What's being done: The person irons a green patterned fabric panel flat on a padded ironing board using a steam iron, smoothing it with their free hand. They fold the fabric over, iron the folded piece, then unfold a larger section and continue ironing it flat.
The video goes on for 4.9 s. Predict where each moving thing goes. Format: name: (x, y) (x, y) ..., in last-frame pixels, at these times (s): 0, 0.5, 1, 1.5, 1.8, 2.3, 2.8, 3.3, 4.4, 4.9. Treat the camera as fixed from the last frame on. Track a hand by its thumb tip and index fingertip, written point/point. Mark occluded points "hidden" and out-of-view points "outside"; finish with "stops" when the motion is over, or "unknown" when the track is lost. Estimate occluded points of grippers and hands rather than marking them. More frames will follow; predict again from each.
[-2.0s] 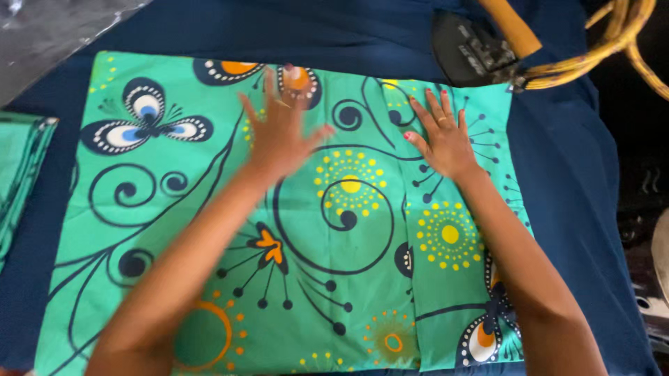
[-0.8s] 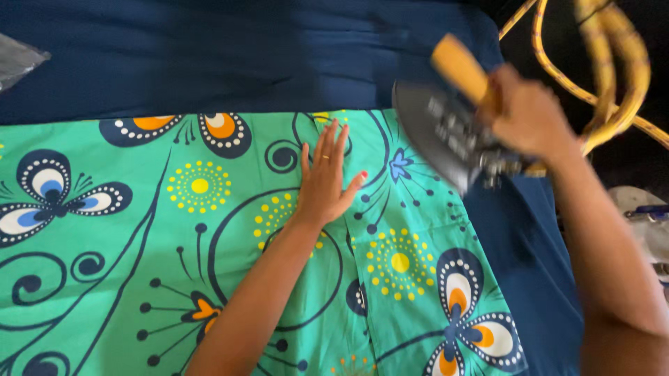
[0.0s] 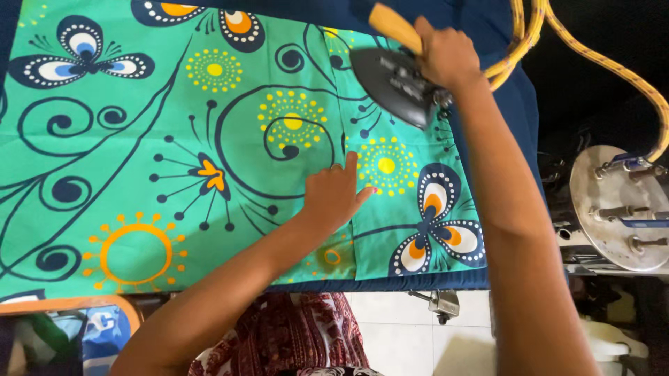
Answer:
steam iron with wooden handle: (399, 81) (402, 139) (389, 116) (428, 236) (411, 135) (384, 113) (338, 128) (314, 83) hidden (275, 149)
left hand: (370, 194)/(352, 158) (368, 210)/(360, 168) (356, 225)/(345, 191) (260, 150)/(249, 107) (259, 152)/(250, 111) (266, 145)/(253, 104) (267, 142)/(249, 97) (218, 130)/(198, 88) (15, 127)/(28, 102) unknown
right hand: (415, 57)/(419, 29) (416, 111)/(430, 95) (414, 100)/(409, 73) (455, 222)/(455, 206) (436, 108)/(448, 100) (405, 101)/(395, 77) (353, 98)/(372, 90) (328, 50)/(330, 21) unknown

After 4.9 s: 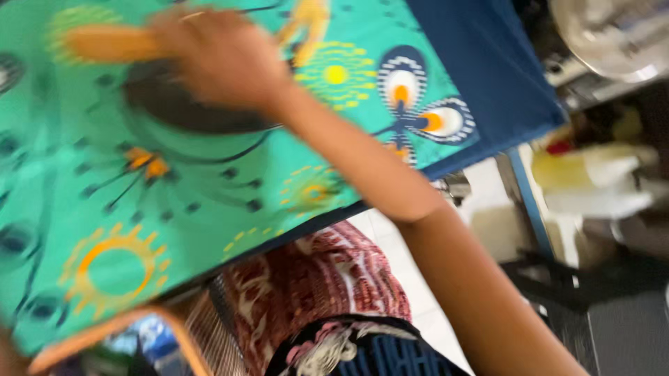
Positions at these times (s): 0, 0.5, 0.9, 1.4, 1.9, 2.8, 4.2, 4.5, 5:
steam iron with wooden handle: (193, 89) (203, 111) (194, 90) stops
black plastic stool with woven-pattern seat: (617, 329) (617, 329) (617, 329) (617, 329) (617, 329) (596, 342) (347, 317) (315, 307) (304, 316)
right hand: (177, 62)/(153, 16) (157, 70)/(155, 32) (483, 103)/(500, 81) (563, 318)/(572, 318) (584, 372)/outside outside/(606, 358) (442, 289)/(403, 258) (380, 298)/(352, 276) (351, 343)/(316, 291)

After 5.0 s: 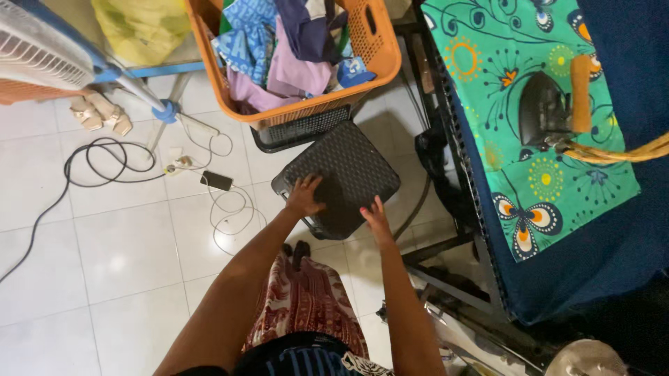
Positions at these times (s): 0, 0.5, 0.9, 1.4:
left hand: (332, 207)/(326, 169) (323, 224)/(328, 186) (327, 247)/(338, 213) (308, 357)/(349, 352)
right hand: (356, 198)/(375, 183) (318, 228)/(336, 196) (349, 228)/(374, 212) outside

